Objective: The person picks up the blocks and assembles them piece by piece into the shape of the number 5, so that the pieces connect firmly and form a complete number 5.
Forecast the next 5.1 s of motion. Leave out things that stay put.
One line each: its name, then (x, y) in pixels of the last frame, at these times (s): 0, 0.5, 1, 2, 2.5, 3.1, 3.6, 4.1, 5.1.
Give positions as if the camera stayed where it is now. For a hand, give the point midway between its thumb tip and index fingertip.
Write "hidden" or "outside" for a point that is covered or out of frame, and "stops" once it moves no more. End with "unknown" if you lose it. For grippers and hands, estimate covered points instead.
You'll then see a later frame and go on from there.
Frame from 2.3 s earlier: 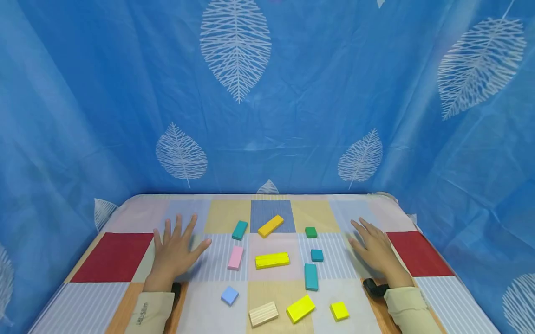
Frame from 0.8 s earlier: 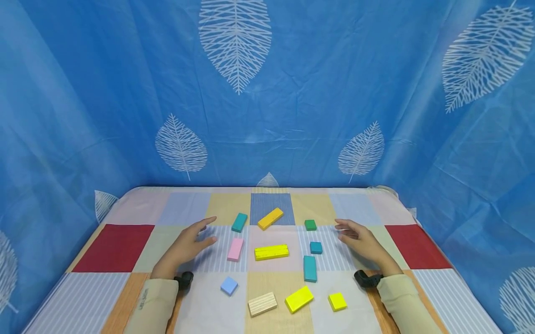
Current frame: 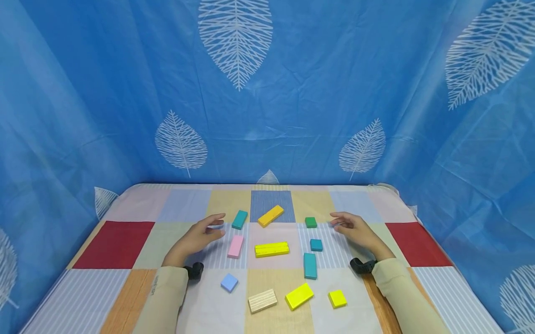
left hand: (226, 225) (230, 223) (232, 220) (237, 219) stops
right hand: (335, 222) (332, 220) (327, 219) (318, 215) (313, 213) (307, 211) (302, 210) (295, 210) (284, 209)

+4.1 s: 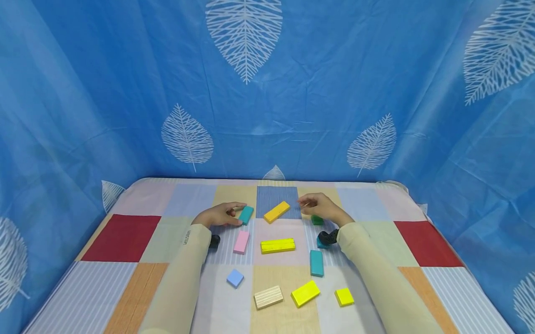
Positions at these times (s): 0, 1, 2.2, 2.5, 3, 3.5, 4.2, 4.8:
right hand: (302, 207) (290, 206) (286, 208) (288, 211) (288, 214) (290, 214) (295, 214) (294, 214)

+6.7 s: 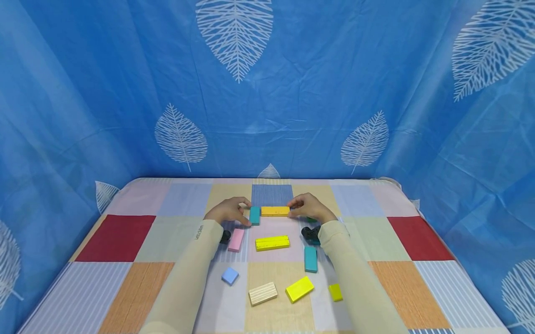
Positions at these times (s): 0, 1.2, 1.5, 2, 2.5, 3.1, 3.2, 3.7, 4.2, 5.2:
green square block: hidden (312, 217) (312, 217) (312, 217) (312, 217) (311, 216) (311, 216) (305, 213) (301, 212) (295, 211)
right hand: (290, 212) (291, 205) (296, 198) (311, 199) (320, 211) (318, 217) (318, 216) (311, 213) (307, 213) (301, 211)

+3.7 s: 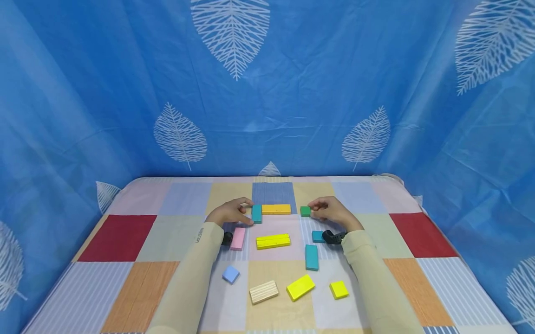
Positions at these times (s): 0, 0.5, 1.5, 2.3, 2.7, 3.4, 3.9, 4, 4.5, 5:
green square block: (305, 212) (302, 210) (295, 209) stops
left hand: (255, 215) (255, 215) (255, 215) (255, 214) (253, 211) (246, 206) (244, 219) (243, 221) (239, 233) (234, 239)
right hand: (312, 212) (308, 211) (302, 209) (301, 209) (301, 206) (301, 207) (297, 213) (296, 214) (289, 222) (288, 234)

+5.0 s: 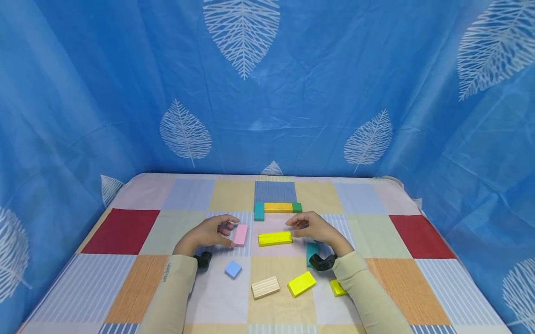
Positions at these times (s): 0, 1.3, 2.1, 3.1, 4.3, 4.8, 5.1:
pink rectangular block: (241, 235) (248, 236) (255, 233) (259, 229) stops
left hand: (237, 236) (244, 238) (251, 235) (254, 231) stops

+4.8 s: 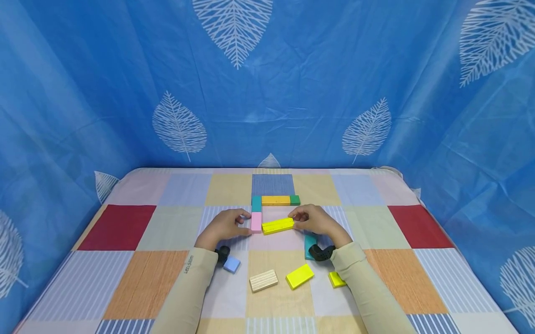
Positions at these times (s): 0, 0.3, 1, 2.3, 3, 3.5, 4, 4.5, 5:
left hand: (252, 226) (252, 226) (252, 226) (237, 253) (229, 265) stops
right hand: (293, 223) (294, 223) (294, 222) (325, 225) (325, 229) (324, 229) (323, 228) (320, 228) (318, 228)

